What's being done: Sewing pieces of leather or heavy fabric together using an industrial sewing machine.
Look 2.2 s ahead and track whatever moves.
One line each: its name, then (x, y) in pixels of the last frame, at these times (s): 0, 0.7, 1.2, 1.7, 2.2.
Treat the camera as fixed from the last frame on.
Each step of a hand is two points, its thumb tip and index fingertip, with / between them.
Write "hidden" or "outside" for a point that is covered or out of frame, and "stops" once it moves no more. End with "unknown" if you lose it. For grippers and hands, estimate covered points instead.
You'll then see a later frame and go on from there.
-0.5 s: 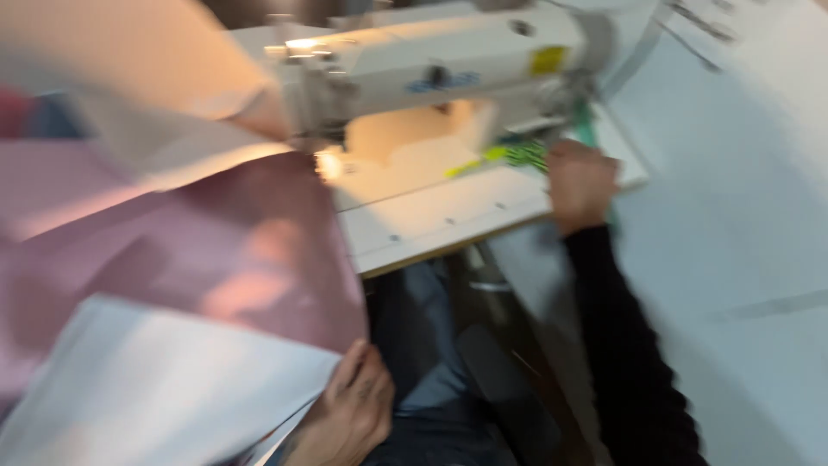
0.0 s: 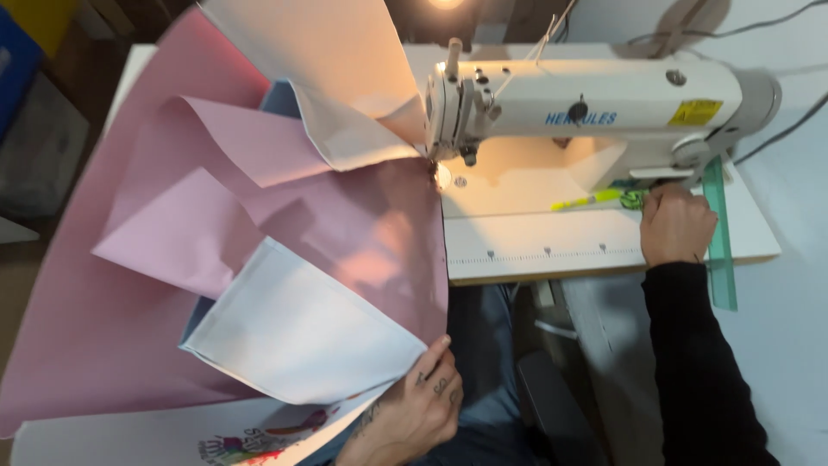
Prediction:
pink and white fabric panels: (265, 227) (226, 213) (270, 204) (265, 216) (255, 241)
green patterned scissors: (637, 199) (634, 221) stops
left hand: (445, 410)/(443, 376) (417, 428)/(422, 391) (433, 407)/(428, 383) (442, 413)/(432, 390) (451, 420)/(435, 399)
right hand: (646, 201)/(657, 208) (434, 292)/(426, 260) (439, 285)/(428, 267) (446, 292)/(434, 271) (447, 298)/(437, 275)

